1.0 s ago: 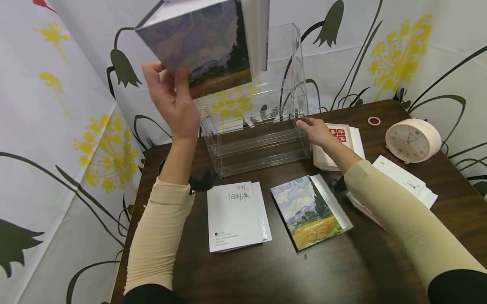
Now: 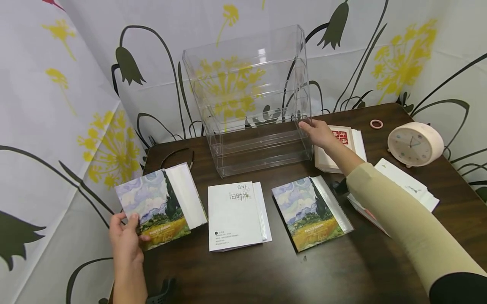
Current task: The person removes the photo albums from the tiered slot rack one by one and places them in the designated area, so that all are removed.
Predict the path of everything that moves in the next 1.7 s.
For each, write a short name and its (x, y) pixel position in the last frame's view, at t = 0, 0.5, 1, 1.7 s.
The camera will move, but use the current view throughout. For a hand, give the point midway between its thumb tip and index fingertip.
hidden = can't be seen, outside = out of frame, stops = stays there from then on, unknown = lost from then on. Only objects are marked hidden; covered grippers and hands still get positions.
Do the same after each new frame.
photo album with painted landscape cover: (158, 206) (162, 219) (177, 222) (178, 222)
left hand: (127, 211) (131, 219) (143, 214) (145, 204)

